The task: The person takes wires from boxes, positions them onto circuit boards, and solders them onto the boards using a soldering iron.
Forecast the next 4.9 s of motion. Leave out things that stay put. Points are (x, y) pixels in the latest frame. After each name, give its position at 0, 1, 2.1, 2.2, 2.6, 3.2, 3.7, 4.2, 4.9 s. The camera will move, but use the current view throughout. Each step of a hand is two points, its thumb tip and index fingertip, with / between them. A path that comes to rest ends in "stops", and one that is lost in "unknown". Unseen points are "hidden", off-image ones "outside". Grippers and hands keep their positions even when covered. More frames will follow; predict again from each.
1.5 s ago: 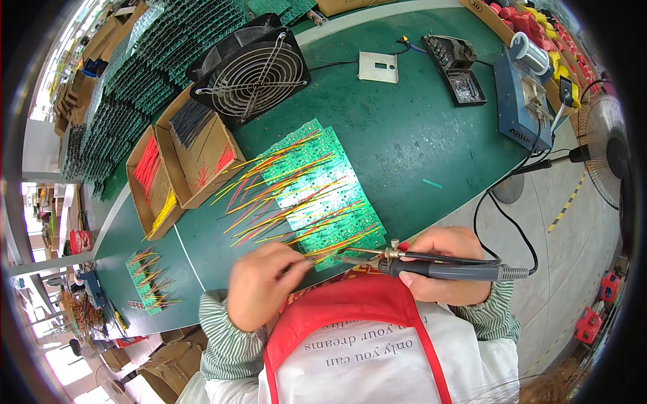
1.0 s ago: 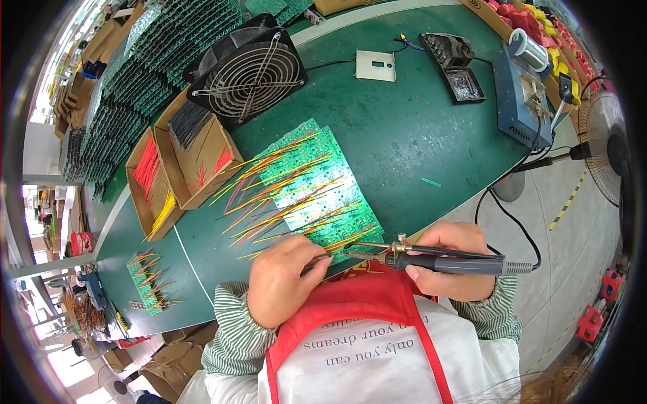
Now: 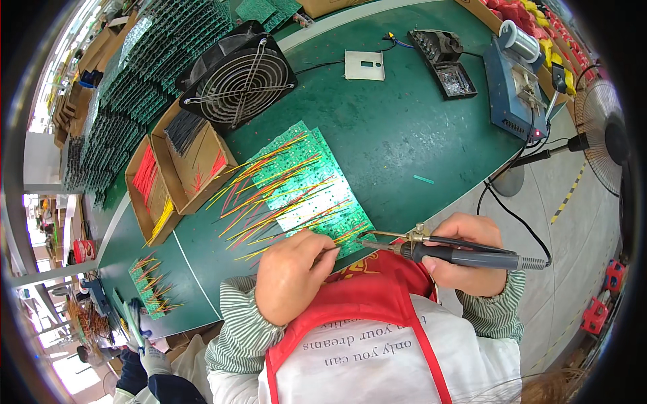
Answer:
grey soldering iron with solder feeder: (453, 256) (452, 252) (468, 245) (467, 249) (471, 243) (460, 209) (453, 178) (449, 154) hidden
thin black wires: (328, 251) (334, 243) (343, 239) (340, 242) (341, 238) (198, 194) (217, 126) hidden hidden
left hand: (333, 252)/(328, 246) (340, 248)/(334, 243) (350, 242)/(345, 237) (348, 243)/(344, 239) (349, 242)/(343, 239) (196, 204)/(192, 203) (210, 130)/(208, 130) (237, 157)/(232, 156) (235, 151)/(232, 149)
right hand: (427, 260)/(435, 248) (422, 257)/(431, 244) (443, 250)/(452, 236) (442, 250)/(450, 237) (444, 246)/(453, 232) (437, 217)/(445, 204) (427, 180)/(435, 171) (427, 157)/(433, 150) unknown

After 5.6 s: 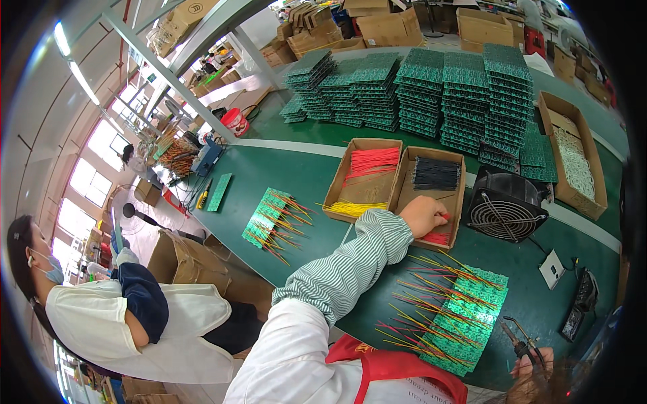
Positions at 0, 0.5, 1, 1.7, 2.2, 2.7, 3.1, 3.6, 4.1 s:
grey soldering iron with solder feeder: hidden (536, 365) (529, 374) (538, 341) (521, 339) (519, 340) (523, 350) (507, 330) (510, 330)
bunch of short red wires: (444, 216) (446, 215) (434, 197) (495, 346) (488, 333) (480, 320) (454, 276) (445, 274) (446, 274)
left hand: (445, 222)/(445, 214) (446, 220)/(444, 214) (436, 203)/(436, 204) (487, 350)/(487, 349) (484, 367)/(478, 367) (475, 324)/(480, 318) (457, 283)/(457, 276) (448, 280)/(448, 274) (451, 281)/(449, 275)

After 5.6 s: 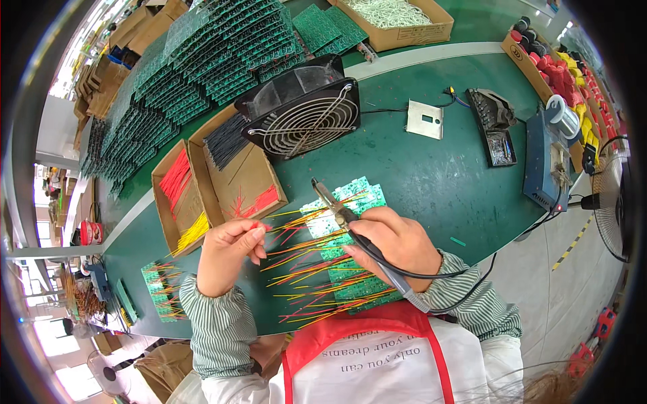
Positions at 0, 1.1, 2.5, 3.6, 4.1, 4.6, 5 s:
grey soldering iron with solder feeder: (370, 247) (428, 236) (443, 226) (460, 222) (463, 222) (444, 259) (419, 263)
bunch of short red wires: (261, 227) (311, 218) (329, 211) (345, 203) (345, 203) (309, 246) (305, 251)
left hand: (259, 229)/(265, 228) (323, 220)/(316, 217) (338, 213)/(332, 210) (357, 206)/(348, 203) (356, 205)/(348, 203) (317, 249)/(312, 243) (317, 252)/(310, 249)
right hand: (353, 251)/(356, 226) (401, 238)/(408, 226) (416, 230)/(422, 217) (434, 224)/(441, 213) (437, 224)/(442, 213) (416, 260)/(426, 248) (391, 268)/(400, 254)

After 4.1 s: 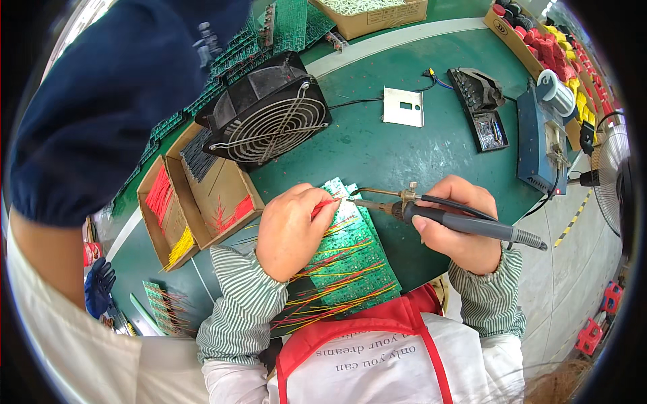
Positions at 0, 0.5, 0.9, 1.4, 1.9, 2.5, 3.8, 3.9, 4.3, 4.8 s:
grey soldering iron with solder feeder: (448, 220) (428, 263) (400, 268) (397, 264) (423, 261) (422, 260) (451, 252) (453, 253) (457, 260) (462, 256)
bunch of short red wires: (322, 206) (289, 253) (287, 258) (289, 257) (302, 253) (304, 250) (232, 247) (239, 253) stops
left hand: (334, 207)/(325, 205) (298, 255)/(292, 250) (299, 258)/(292, 255) (299, 258)/(293, 256) (309, 255)/(304, 251) (311, 252)/(306, 248) (234, 250)/(239, 251) (241, 253)/(245, 253) (236, 261)/(233, 265) (226, 262)/(225, 265)
right hand: (418, 225)/(425, 211) (397, 266)/(407, 251) (371, 274)/(380, 260) (368, 270)/(378, 257) (392, 264)/(400, 252) (390, 263)/(400, 251) (422, 256)/(427, 241) (424, 257)/(430, 242) (429, 263)/(435, 248) (436, 260)/(441, 244)

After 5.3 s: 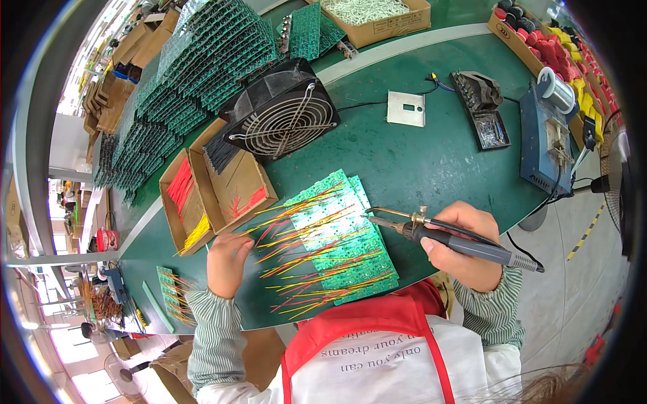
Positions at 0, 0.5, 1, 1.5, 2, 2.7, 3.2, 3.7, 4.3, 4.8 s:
grey soldering iron with solder feeder: (454, 241) (447, 248) (443, 246) (429, 238) (437, 235) (447, 232) (455, 240) (432, 272) (407, 273) (401, 271)
bunch of short red wires: (244, 239) (225, 241) (321, 226) (318, 228) (318, 227) (336, 221) (319, 216) (310, 265) (302, 263) (302, 263)
left hand: (247, 245)/(246, 240) (231, 243)/(229, 237) (322, 229)/(318, 222) (328, 229)/(322, 226) (329, 229)/(323, 225) (345, 222)/(339, 217) (324, 224)/(321, 219) (314, 268)/(312, 262) stops
right hand: (428, 244)/(434, 231) (421, 249)/(426, 235) (414, 248)/(421, 234) (400, 242)/(410, 229) (408, 238)/(416, 224) (419, 234)/(426, 221) (429, 243)/(437, 229) (404, 276)/(413, 261) (382, 277)/(389, 265) (375, 276)/(382, 264)

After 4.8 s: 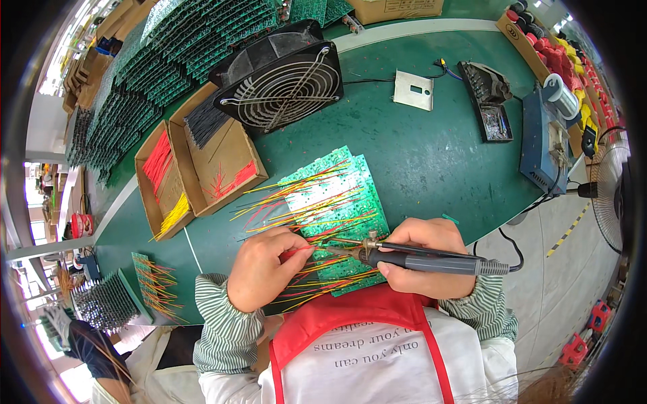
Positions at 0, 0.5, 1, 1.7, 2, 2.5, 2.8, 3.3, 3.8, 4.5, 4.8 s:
grey soldering iron with solder feeder: (413, 262) (439, 262) (435, 259) (458, 254) (453, 253) (469, 253) (473, 249) (474, 246) (452, 287) (426, 290) (440, 290)
bunch of short red wires: (296, 250) (309, 241) (318, 245) (339, 234) (339, 235) (333, 226) (355, 226) (354, 226) (317, 273) (313, 272) (308, 262)
left hand: (307, 253)/(302, 250) (306, 247)/(300, 243) (324, 248)/(320, 245) (340, 238)/(337, 232) (341, 238)/(337, 233) (329, 234)/(330, 225) (358, 230)/(353, 226) (357, 230)/(352, 226) (318, 275)/(314, 268) (321, 274)/(315, 271) (311, 269)/(307, 264)
right hand: (385, 267)/(393, 253) (408, 265)/(418, 251) (406, 260)/(416, 247) (428, 256)/(436, 244) (425, 255)/(434, 244) (443, 255)/(452, 241) (447, 250)/(455, 237) (449, 248)/(458, 235) (424, 289)/(433, 277) (396, 293)/(405, 282) (411, 293)/(420, 282)

